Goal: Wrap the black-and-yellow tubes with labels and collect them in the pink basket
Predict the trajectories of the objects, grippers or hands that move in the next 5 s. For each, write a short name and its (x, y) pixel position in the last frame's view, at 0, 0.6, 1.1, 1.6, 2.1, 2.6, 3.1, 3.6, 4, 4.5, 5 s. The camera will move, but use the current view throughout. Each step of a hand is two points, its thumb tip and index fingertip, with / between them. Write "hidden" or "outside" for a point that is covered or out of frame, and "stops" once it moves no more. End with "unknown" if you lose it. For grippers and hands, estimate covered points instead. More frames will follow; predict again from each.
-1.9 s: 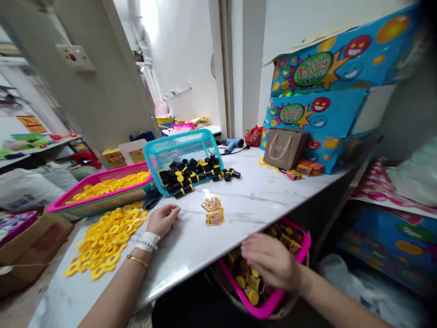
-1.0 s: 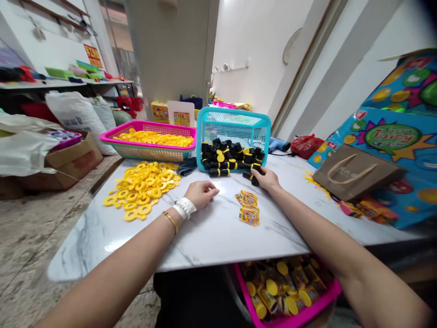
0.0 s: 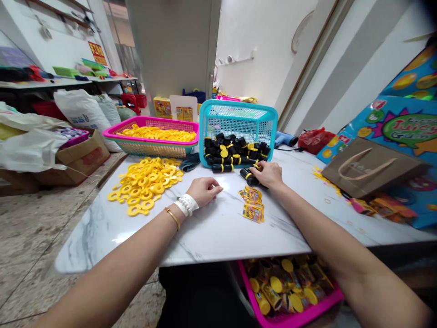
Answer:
black tube with yellow cap: hidden (263, 179) (263, 179) (263, 179) (263, 179) (263, 179) (263, 179) (265, 183) (252, 172) (231, 170) (229, 175)
yellow printed label sleeve: hidden (251, 213) (228, 185) (220, 185) (226, 179) (226, 180) (223, 184) (220, 185) (217, 180) stops
left hand: (223, 188)/(220, 192) (225, 191)/(223, 193) (229, 183)/(225, 191) (217, 178)/(213, 186) (218, 171)/(219, 181) (223, 174)/(221, 183) (226, 179)/(218, 183) (221, 181)/(221, 184) (217, 179)/(218, 179) (216, 177)/(216, 176) (216, 174)/(216, 176)
right hand: (251, 168)/(256, 169) (252, 210)/(247, 205) (230, 187)/(228, 186) (219, 180)/(225, 188) (230, 173)/(232, 185) (229, 176)/(229, 184) (230, 180)/(233, 187) (259, 181)/(265, 180) (251, 175)/(250, 165) (234, 172)/(235, 167) (226, 181)/(234, 172)

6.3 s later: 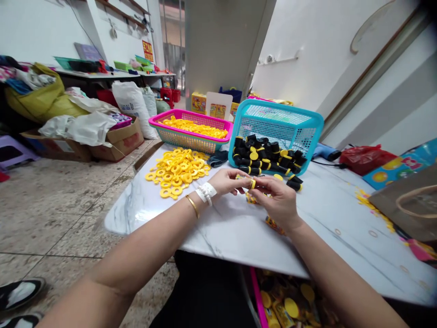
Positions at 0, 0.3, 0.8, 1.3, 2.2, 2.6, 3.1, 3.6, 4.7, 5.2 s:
black tube with yellow cap: (249, 183) (246, 181) (243, 180) (246, 180) (264, 210) (315, 296) hidden hidden hidden hidden
black tube with yellow cap: (266, 193) (266, 193) (266, 193) (266, 193) (266, 193) (266, 193) (266, 193) hidden (240, 187) (236, 187)
yellow printed label sleeve: (246, 182) (245, 180) (242, 179) (245, 180) (263, 209) (315, 296) hidden hidden hidden hidden
yellow printed label sleeve: (251, 198) (251, 198) (251, 198) (251, 198) (251, 198) (251, 198) (251, 198) (252, 197) (253, 185) (253, 182)
left hand: (256, 181)/(252, 181) (254, 188)/(254, 181) (254, 179)/(251, 180) (253, 178)/(248, 178) (265, 188)/(261, 206) (257, 175)/(250, 183) (249, 182)/(242, 185) (246, 178)/(242, 184) (246, 182)/(239, 176) (250, 184)/(244, 189)
right hand: (252, 190)/(252, 181) (252, 185)/(251, 185) (251, 185)/(251, 182) (253, 181)/(252, 182) (272, 219)/(272, 212) (322, 313)/(312, 299) (298, 221)/(291, 215) (251, 192)/(255, 184) (254, 188)/(259, 189) (253, 183)/(249, 182)

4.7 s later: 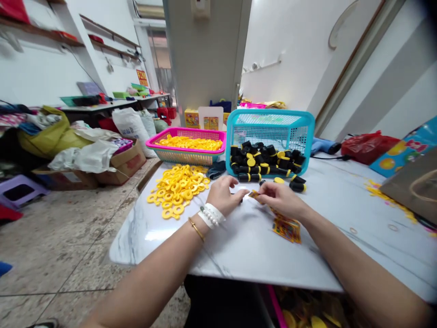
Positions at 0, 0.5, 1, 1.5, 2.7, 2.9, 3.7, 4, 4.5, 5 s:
black tube with yellow cap: (240, 198) (237, 198) (234, 198) (234, 198) (234, 198) (233, 200) (242, 173) (242, 175) (239, 174) (236, 179)
yellow printed label sleeve: (254, 194) (252, 191) (247, 177) (236, 172) (226, 173) (226, 178) (229, 178) (230, 178) (233, 175) (233, 179)
left hand: (246, 191)/(238, 186) (250, 194)/(244, 199) (231, 171)/(231, 184) (226, 167)/(229, 176) (230, 172)/(223, 177) (227, 173)/(223, 177) (226, 177)/(227, 178) (225, 177)/(225, 178) (234, 173)/(230, 175) (236, 175)/(235, 180)
right hand: (256, 197)/(260, 197) (251, 193)/(249, 192) (251, 173)/(251, 185) (241, 168)/(237, 180) (236, 182)/(231, 187) (233, 202)/(224, 197) (246, 171)/(245, 168) (242, 173)/(243, 171) (240, 179)/(242, 168) (240, 185)/(236, 174)

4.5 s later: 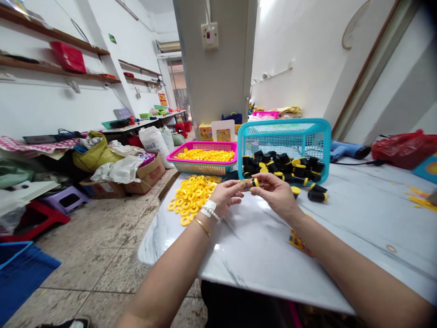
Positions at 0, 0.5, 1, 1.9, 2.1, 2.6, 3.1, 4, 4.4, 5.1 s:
black tube with yellow cap: (251, 183) (248, 188) (244, 191) (244, 194) (244, 194) (244, 195) (246, 197) (275, 226) outside hidden
yellow printed label sleeve: (245, 184) (245, 188) (241, 190) (242, 193) (243, 193) (244, 195) (246, 197) (276, 226) outside hidden
left hand: (246, 183)/(243, 184) (248, 185)/(248, 189) (249, 188)/(249, 189) (249, 192)/(248, 193) (250, 194)/(248, 192) (252, 191)/(246, 196) (246, 184)/(250, 198) (267, 208)/(269, 210) (261, 200)/(256, 196) (259, 202)/(264, 191)
right hand: (251, 188)/(254, 178) (253, 194)/(248, 184) (249, 198)/(247, 189) (248, 195)/(250, 195) (249, 193)/(250, 194) (247, 195)/(249, 195) (249, 204)/(246, 189) (279, 241)/(278, 228) outside unknown

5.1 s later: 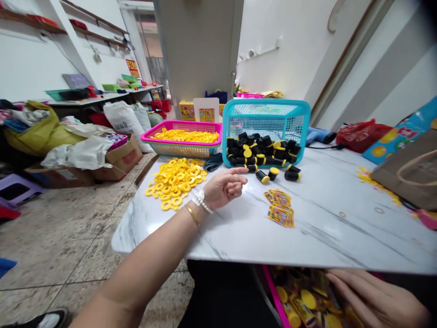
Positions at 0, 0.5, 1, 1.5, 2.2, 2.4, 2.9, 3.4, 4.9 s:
black tube with yellow cap: (262, 177) (262, 177) (262, 177) hidden hidden hidden hidden hidden (248, 167)
yellow printed label sleeve: (278, 198) (278, 198) (278, 198) (250, 183) (244, 180) (248, 175) (247, 174) (245, 176) (235, 173)
left hand: (242, 182)/(247, 172) (236, 185)/(237, 175) (243, 190)/(247, 181) (251, 180)/(248, 188) (235, 168)/(233, 180) (242, 170)/(243, 182) (239, 168)/(236, 179) (242, 170)/(239, 179) (232, 170)/(232, 172)

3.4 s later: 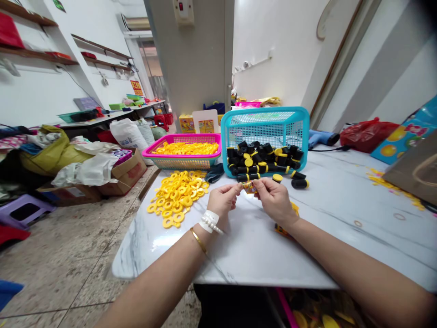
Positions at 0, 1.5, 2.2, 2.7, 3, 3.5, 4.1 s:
black tube with yellow cap: hidden (251, 178) (248, 186) (248, 184) (255, 175) (248, 186) (248, 184)
yellow printed label sleeve: (248, 187) (238, 184) (236, 186) (236, 184) (235, 182) (237, 186) (238, 185)
left hand: (244, 182)/(242, 191) (234, 182)/(235, 183) (233, 183)/(235, 183) (237, 182)/(237, 184) (232, 181)/(233, 182) (233, 180)/(234, 185) (239, 182)/(239, 187)
right hand: (255, 181)/(253, 190) (258, 177)/(259, 174) (250, 189)/(254, 182) (250, 190)/(256, 182) (257, 178)/(262, 174) (250, 191)/(253, 183) (251, 187)/(256, 181)

